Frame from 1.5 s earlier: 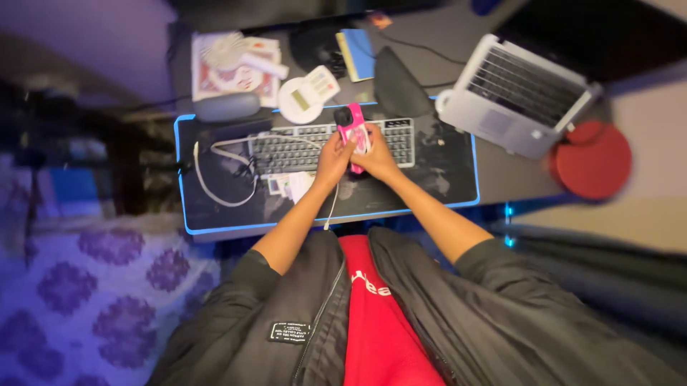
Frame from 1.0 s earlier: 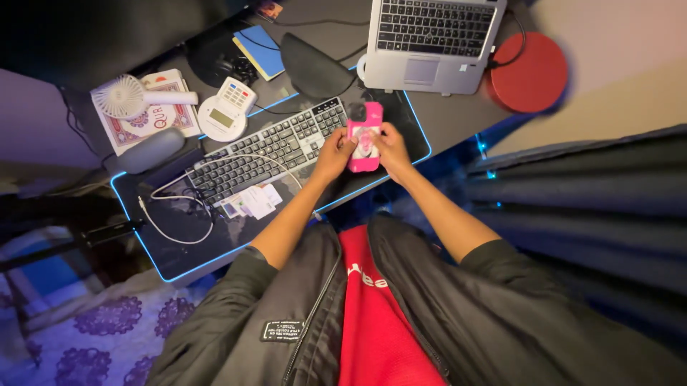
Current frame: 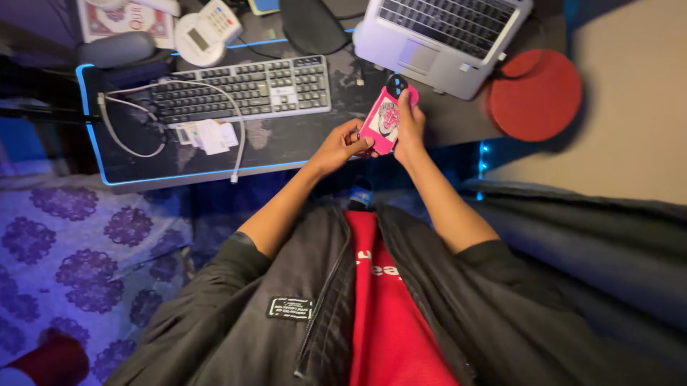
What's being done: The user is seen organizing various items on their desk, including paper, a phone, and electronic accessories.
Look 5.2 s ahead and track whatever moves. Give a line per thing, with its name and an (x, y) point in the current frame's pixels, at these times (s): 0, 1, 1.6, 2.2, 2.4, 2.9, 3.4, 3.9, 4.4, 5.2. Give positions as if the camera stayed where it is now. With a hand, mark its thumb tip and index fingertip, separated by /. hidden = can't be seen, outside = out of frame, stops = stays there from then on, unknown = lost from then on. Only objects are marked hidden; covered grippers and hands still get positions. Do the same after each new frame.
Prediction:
phone in pink case: (386, 116) (361, 171) (390, 193) (389, 188) (392, 194) (396, 203) (390, 182) (401, 198) (396, 172) (390, 176)
wooden drawer with green box and tape: hidden hidden hidden (412, 134) (411, 138) (411, 153) (403, 157) stops
left hand: (370, 140)/(371, 136) (359, 135)/(363, 137) (395, 130)/(399, 135) (394, 134)/(397, 136) (396, 140)/(400, 142) (393, 156)/(397, 158) (386, 154)/(387, 150) (387, 159)/(389, 151) (377, 154)/(373, 145) (374, 157)/(376, 152)
right hand: (402, 92)/(393, 91) (414, 135)/(408, 133) (421, 107)/(415, 110) (423, 132)/(414, 137) (411, 146)/(412, 149) (422, 165)/(414, 168) (403, 150)/(398, 154) (416, 154)/(413, 155) (410, 148)/(407, 150) (399, 161)/(408, 149)

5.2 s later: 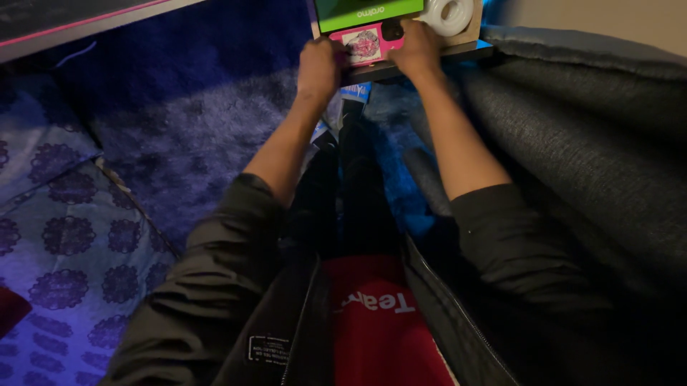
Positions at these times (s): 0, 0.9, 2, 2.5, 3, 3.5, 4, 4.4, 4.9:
phone in pink case: (367, 44) (363, 36) (353, 50) stops
left hand: (345, 60)/(348, 49) (345, 49)/(343, 43) (357, 85)/(359, 65) (84, 117)/(154, 75) outside outside outside outside unknown
right hand: (387, 52)/(402, 24) (390, 45)/(396, 34) (374, 69)/(360, 53) (188, 186)/(178, 168) outside outside outside unknown

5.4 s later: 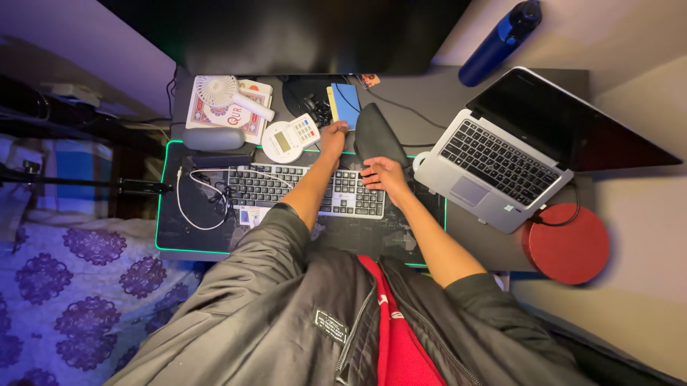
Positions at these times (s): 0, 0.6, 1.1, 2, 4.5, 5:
small blue notebook: (343, 106) (373, 174) (379, 233) (425, 308) (448, 339) (444, 316)
left hand: (346, 125)/(349, 125) (353, 201)/(354, 194) (388, 250)/(390, 242) (446, 345)/(447, 344) (460, 329)/(464, 329) (456, 310)/(460, 311)
right hand: (374, 164)/(365, 163) (381, 169)/(367, 167) (414, 226)/(391, 235) (482, 338)/(459, 340) unknown

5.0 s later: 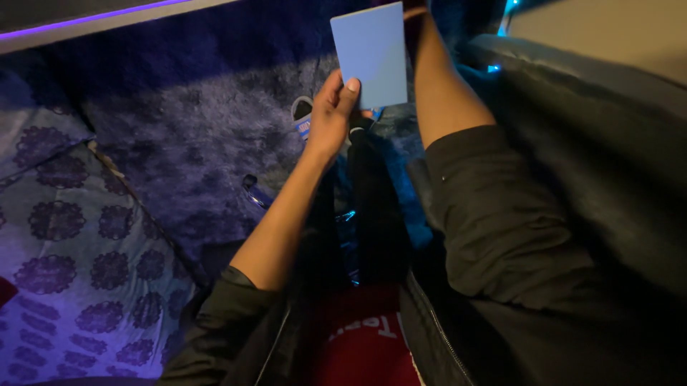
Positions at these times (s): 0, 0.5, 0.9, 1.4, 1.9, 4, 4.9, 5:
small blue notebook: (370, 56) (374, 61) (380, 64) (378, 61) (373, 47) hidden (364, 23) (364, 23)
wooden drawer with dark interior: hidden hidden outside outside (400, 30) stops
left hand: (356, 79)/(367, 73) (358, 79)/(369, 72) (364, 83)/(375, 73) (359, 81)/(370, 71) (354, 82)/(360, 70) (322, 85)/(329, 78) (337, 117)/(343, 112) (334, 142)/(337, 126)

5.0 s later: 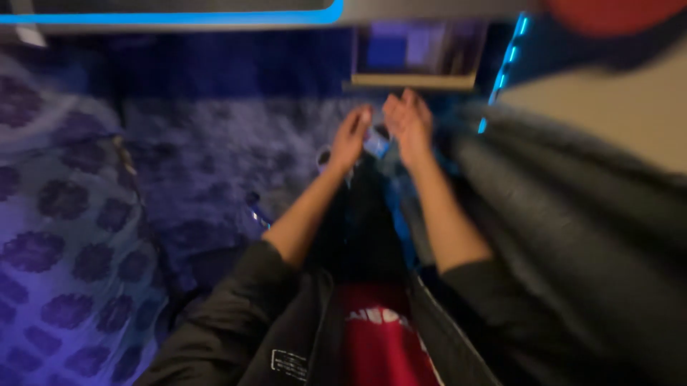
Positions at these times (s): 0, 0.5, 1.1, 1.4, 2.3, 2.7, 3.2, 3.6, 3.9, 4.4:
left hand: (367, 117)/(368, 109) (288, 137)/(284, 103) (115, 201)/(139, 130) (122, 134)/(180, 78) outside outside outside unknown
right hand: (408, 102)/(403, 92) (325, 166)/(287, 162) (191, 211)/(157, 188) (185, 185)/(161, 171) outside outside unknown

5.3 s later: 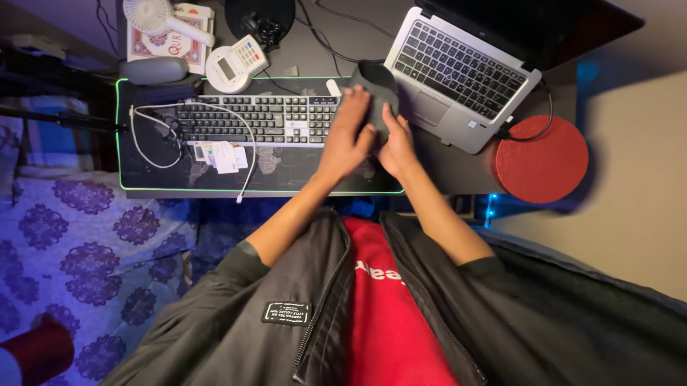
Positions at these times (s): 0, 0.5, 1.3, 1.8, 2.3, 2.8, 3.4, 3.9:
dark grey mouse pad with wrist rest: (375, 99) (363, 121) (355, 125) (358, 128) (371, 113) (365, 141) (392, 199) (443, 229)
left hand: (373, 133)/(367, 95) (350, 117)/(353, 115) (338, 109)/(350, 114) (328, 104)/(354, 112) (351, 121)/(346, 133) (343, 119)/(340, 134) (371, 187)/(359, 194) (417, 212)/(414, 210)
right hand: (387, 105)/(374, 102) (387, 105)/(374, 102) (371, 111)/(362, 117) (377, 108)/(368, 111) (381, 94)/(376, 94) (367, 132)/(365, 124) (391, 188)/(391, 179) (442, 241)/(436, 231)

